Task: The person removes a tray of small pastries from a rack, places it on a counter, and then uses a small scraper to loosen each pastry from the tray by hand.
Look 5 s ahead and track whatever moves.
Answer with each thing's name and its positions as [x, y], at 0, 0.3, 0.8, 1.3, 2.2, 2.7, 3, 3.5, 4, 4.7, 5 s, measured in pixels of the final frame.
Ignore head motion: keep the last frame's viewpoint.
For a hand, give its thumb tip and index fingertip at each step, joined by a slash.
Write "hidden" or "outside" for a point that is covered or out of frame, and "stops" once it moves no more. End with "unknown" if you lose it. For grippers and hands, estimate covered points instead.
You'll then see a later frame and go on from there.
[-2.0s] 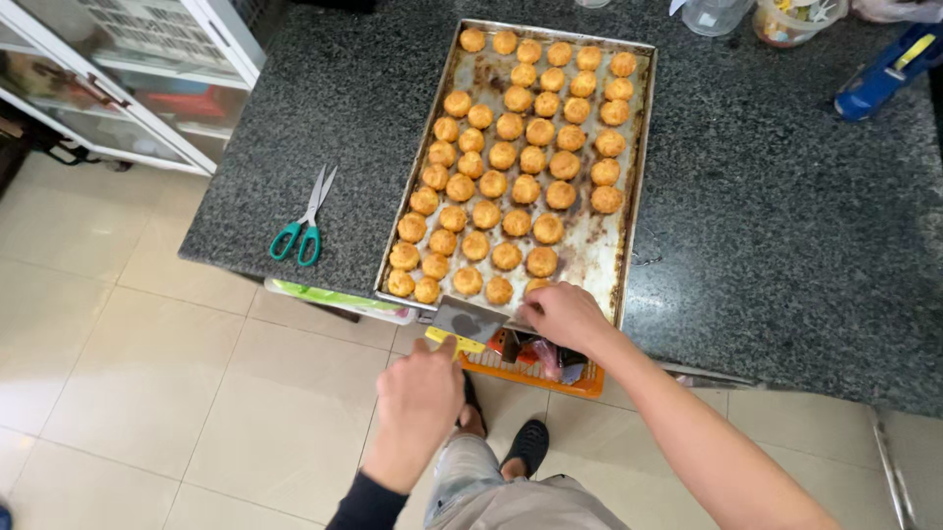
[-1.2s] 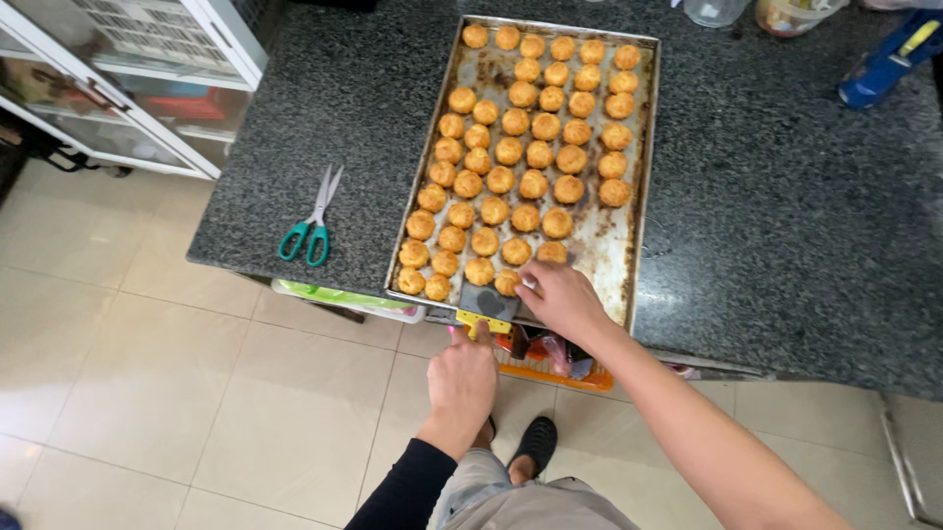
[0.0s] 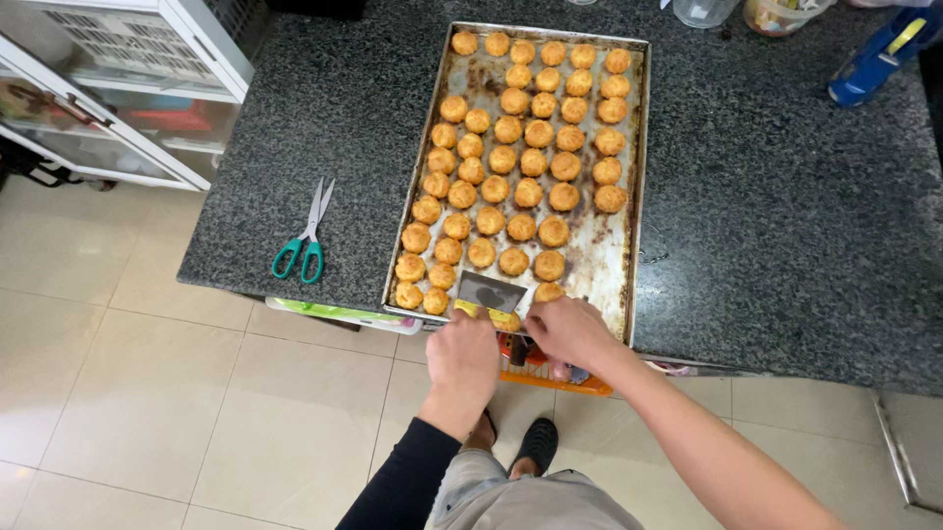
yellow-handled metal scraper: [488, 300] [493, 298] [493, 297] [436, 286] [482, 267] [489, 258] [491, 254] [482, 262] [399, 238] [445, 214] [452, 219]
round golden pastry: [480, 253] [480, 253] [488, 257] [486, 264] hidden hidden hidden hidden [465, 269] stops
round golden pastry: [513, 261] [513, 261] [519, 263] [510, 275] [497, 295] stops
round golden pastry: [489, 221] [489, 221] [489, 221] [489, 221] [489, 221] [489, 221] [489, 221] [482, 224] [472, 243] stops
round golden pastry: [520, 227] [520, 227] [520, 227] [520, 227] [520, 227] [520, 227] [520, 227] hidden hidden [514, 255] [503, 277]
left hand: [479, 334]/[476, 322] [492, 335]/[485, 319] [483, 324]/[481, 309] [419, 316]/[419, 292] [471, 300]/[470, 285] [489, 300]/[482, 271] [489, 297]/[483, 267] [469, 291]/[471, 272] [385, 279]/[387, 251] [429, 251]/[429, 227] [441, 256]/[438, 231]
right hand: [528, 323]/[536, 329] [526, 325]/[538, 335] [506, 276]/[500, 242] [487, 285]/[485, 247] [565, 237]/[573, 216] [535, 245]/[562, 207] [537, 231]/[562, 204] [486, 243]/[475, 210] [476, 262]/[473, 228] [516, 251]/[510, 237] [518, 248]/[509, 246]

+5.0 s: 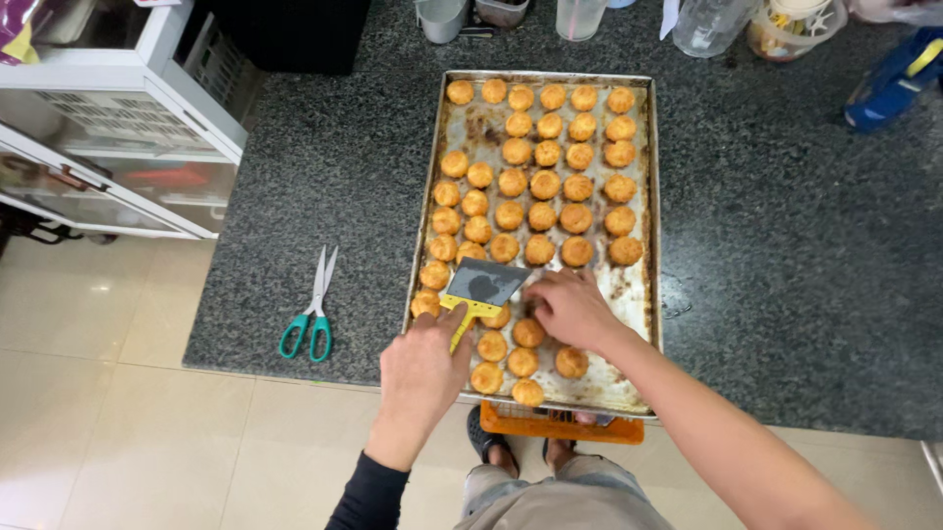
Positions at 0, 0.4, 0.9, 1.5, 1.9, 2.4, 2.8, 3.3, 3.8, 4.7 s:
yellow-handled metal scraper: [479, 294] [509, 297] [514, 281] [502, 301] [437, 277] [529, 255] [526, 256] [522, 262] [520, 252] [509, 266]
round golden pastry: [502, 247] [502, 247] [502, 247] [498, 256] [502, 281] hidden hidden hidden hidden hidden
left hand: [470, 336]/[464, 306] [504, 334]/[499, 316] [516, 323]/[510, 290] [487, 329]/[486, 320] [434, 312]/[425, 287] [529, 289]/[519, 266] [524, 294]/[519, 275] [530, 300]/[527, 296] [525, 288]/[520, 285] [501, 291]/[493, 295]
right hand: [544, 307]/[533, 302] [568, 287]/[568, 275] [554, 287]/[561, 272] [505, 278]/[487, 245] [507, 294]/[491, 260] [588, 270]/[592, 260] [584, 282]/[591, 275] [580, 283]/[592, 281] [573, 280]/[591, 283] [540, 228]/[547, 212]

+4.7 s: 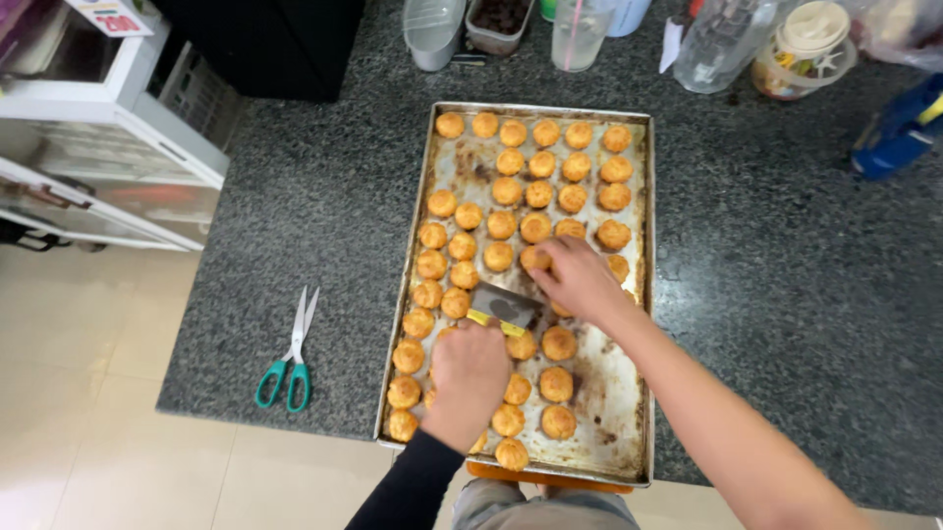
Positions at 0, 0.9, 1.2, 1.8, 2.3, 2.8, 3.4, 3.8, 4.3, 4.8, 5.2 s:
yellow-handled metal scraper: [501, 314] [464, 273] [504, 269] [512, 253] [483, 270] [427, 242] [509, 234] [504, 216] [501, 208] [493, 223] [418, 205]
round golden pastry: [535, 259] [523, 307] [513, 302] stops
round golden pastry: [501, 225] [501, 225] [501, 225] [501, 225] [484, 235] [491, 260] hidden hidden hidden hidden [475, 248]
round golden pastry: [507, 191] [507, 191] [507, 191] [507, 191] [507, 191] [507, 191] [507, 191] [507, 191] [507, 191] [498, 190] [490, 212]
round golden pastry: [539, 194] [539, 194] [539, 194] [539, 194] [539, 194] [539, 194] [539, 194] [539, 194] [524, 175] [518, 191] [514, 205]
left hand: [491, 341]/[483, 344] [461, 315]/[450, 287] [496, 296]/[490, 286] [514, 291]/[507, 273] [471, 298]/[469, 291] [416, 277]/[411, 253] [502, 262]/[498, 251] [505, 251]/[498, 238] [498, 242]/[495, 217] [477, 250]/[478, 232] [415, 243]/[405, 219]
right hand: [534, 274]/[542, 255] [521, 296]/[517, 269] [569, 289]/[571, 265] [570, 274]/[572, 263] [493, 253]/[479, 219] [500, 261]/[489, 232] [559, 214]/[556, 204] [544, 212]/[543, 206] [515, 184]/[510, 154] [505, 210]/[490, 183] [495, 236]/[480, 209]

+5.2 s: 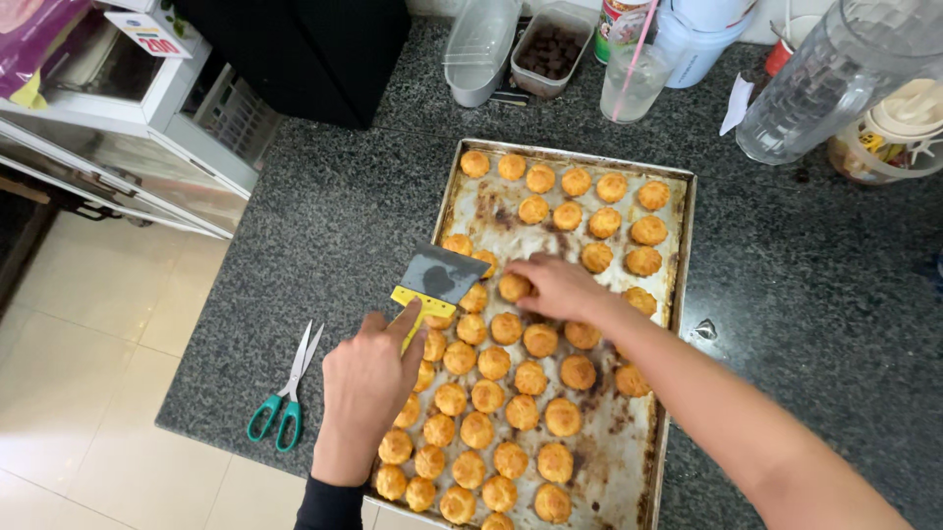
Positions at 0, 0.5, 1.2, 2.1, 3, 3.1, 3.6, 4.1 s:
yellow-handled metal scraper: [433, 289] [505, 255] [529, 241] [424, 236] [534, 205] [529, 211] [447, 220] [426, 246]
round golden pastry: [550, 284] [547, 308] stops
round golden pastry: [533, 209] [533, 209] [533, 209] [506, 261] [520, 264] [522, 264] [530, 266] [530, 266]
round golden pastry: [567, 216] [567, 216] [557, 217] hidden hidden hidden [563, 283] [563, 283]
round golden pastry: [539, 178] [539, 178] [539, 178] [539, 178] [539, 178] [539, 178] [515, 181] [479, 234]
left hand: [424, 333]/[418, 301] [501, 290]/[496, 267] [523, 274]/[522, 252] [423, 277]/[413, 250] [527, 240]/[526, 218] [522, 245]/[521, 222] [444, 259]/[436, 233] [422, 288]/[413, 260]
right hand: [518, 307]/[505, 274] [570, 258]/[570, 245] [565, 230]/[563, 204] [510, 273]/[500, 245] [572, 197]/[571, 177] [559, 194]/[557, 164] [530, 197]/[511, 163] [487, 245]/[471, 214]

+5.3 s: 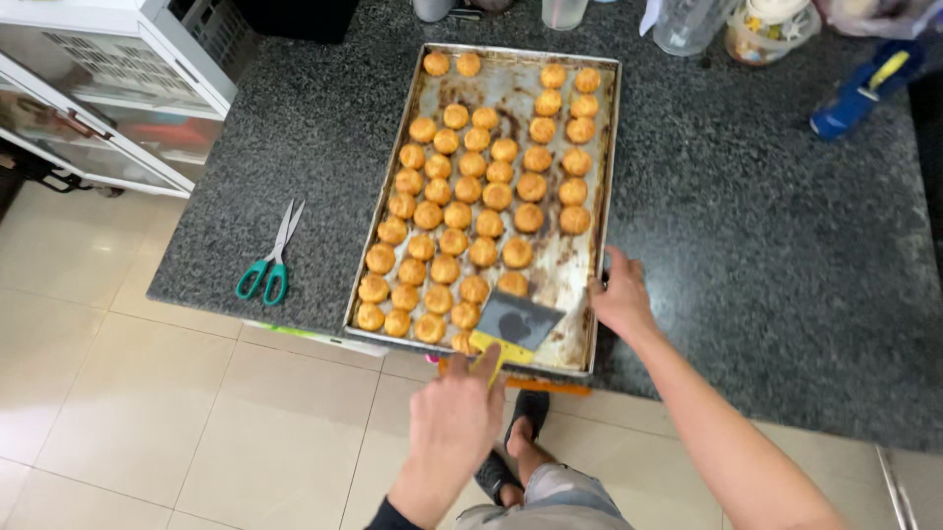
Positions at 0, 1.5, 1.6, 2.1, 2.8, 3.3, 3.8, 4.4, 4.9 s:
yellow-handled metal scraper: [510, 334] [494, 376] [473, 381] [491, 334] [528, 276] [531, 296] [468, 287] [527, 252] [559, 243]
round golden pastry: [517, 252] [517, 252] [517, 252] [517, 252] [517, 252] [526, 272] [510, 256] hidden hidden
left hand: [499, 384]/[492, 347] [478, 421]/[478, 386] [459, 430]/[455, 390] [487, 386]/[474, 345] [525, 314]/[518, 287] [513, 319]/[509, 314] [452, 310]/[452, 296] [513, 286]/[511, 265] [558, 288]/[549, 252]
right hand: [589, 279]/[611, 245] [502, 302]/[516, 270] [501, 304]/[513, 276] [539, 298]/[544, 276] [575, 273]/[572, 267] [530, 265]/[531, 233] [502, 272]/[506, 244] [602, 239]/[609, 221] [612, 251]/[623, 215]

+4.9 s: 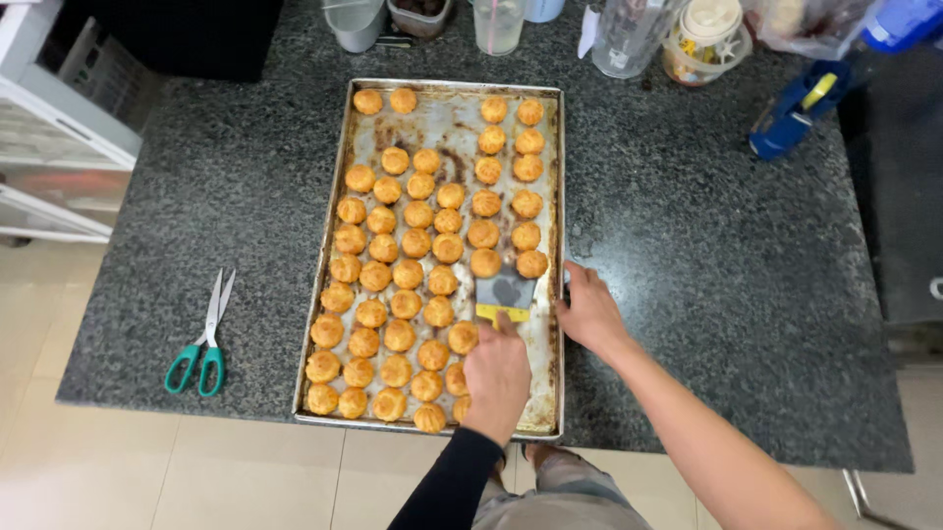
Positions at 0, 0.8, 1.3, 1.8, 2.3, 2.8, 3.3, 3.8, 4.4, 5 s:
yellow-handled metal scraper: [504, 300] [464, 339] [390, 323] [490, 296] [490, 288] [480, 279] [387, 294] [427, 275] [494, 256] [480, 235]
round golden pastry: [485, 262] [473, 287] [452, 303] [447, 304] [447, 304] [447, 304] [447, 304] [447, 304] hidden hidden
round golden pastry: [483, 233] [483, 233] [483, 233] [483, 233] [483, 233] [483, 233] [455, 247] [486, 289] stops
round golden pastry: [526, 236] [526, 236] [526, 236] [526, 236] [526, 236] [505, 236] hidden hidden hidden hidden
left hand: [508, 350]/[494, 311] [451, 373]/[446, 356] [387, 363]/[374, 338] [493, 331]/[482, 317] [493, 330]/[482, 309] [483, 318]/[471, 296] [393, 330]/[376, 310] [425, 317]/[412, 287] [500, 292]/[491, 280] [479, 269]/[473, 248]
right hand: [560, 302]/[567, 263] [485, 306]/[466, 273] [453, 313]/[452, 279] [549, 281]/[556, 241] [518, 231]/[520, 205] [502, 235]/[504, 207] [465, 262]/[444, 228] [489, 255]/[488, 226] [543, 269]/[559, 223] [492, 220]/[483, 177]

